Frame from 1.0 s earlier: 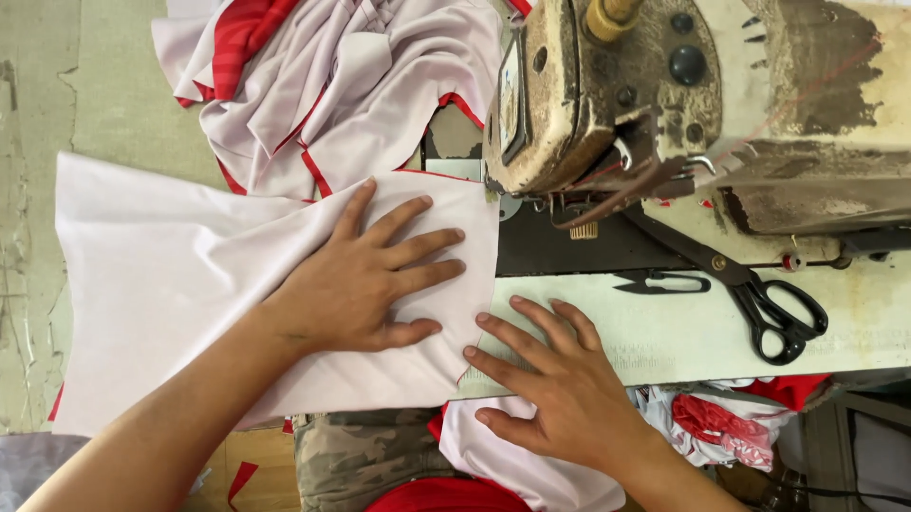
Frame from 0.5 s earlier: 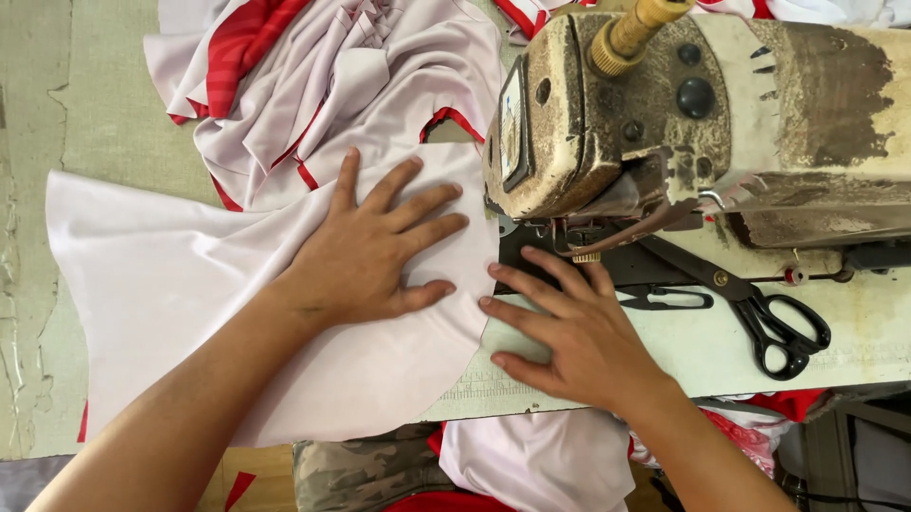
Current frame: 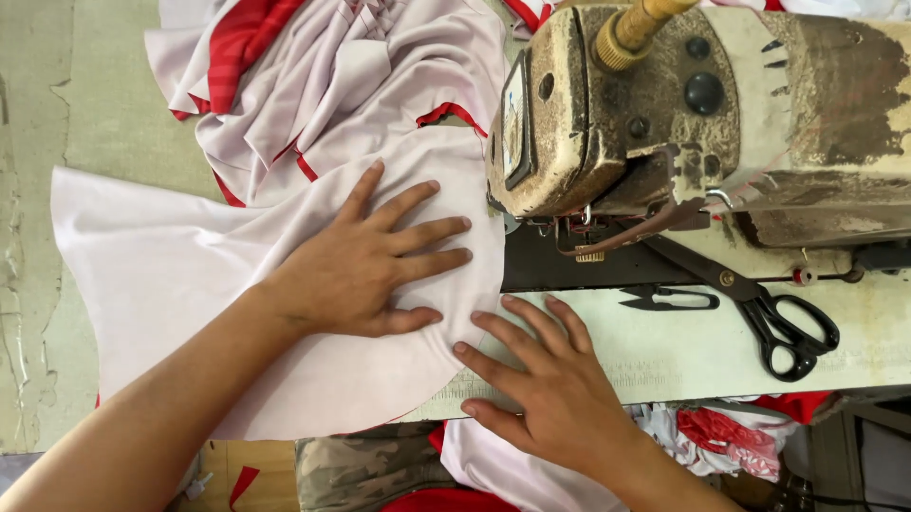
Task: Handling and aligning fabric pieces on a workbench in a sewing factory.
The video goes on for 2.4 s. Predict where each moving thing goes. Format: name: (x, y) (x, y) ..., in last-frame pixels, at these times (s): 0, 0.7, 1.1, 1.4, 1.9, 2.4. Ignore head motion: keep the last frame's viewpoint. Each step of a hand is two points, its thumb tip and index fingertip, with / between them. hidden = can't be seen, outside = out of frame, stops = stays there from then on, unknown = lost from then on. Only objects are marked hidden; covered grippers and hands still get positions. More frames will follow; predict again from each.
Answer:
left hand: (437, 319)/(467, 258) (441, 295)/(463, 241) (441, 289)/(466, 223) (458, 257)/(449, 182) (436, 298)/(464, 235) (439, 324)/(465, 285)
right hand: (461, 401)/(457, 348) (450, 383)/(448, 331) (467, 362)/(457, 310) (483, 330)/(473, 282) (455, 377)/(448, 323) (462, 375)/(465, 315)

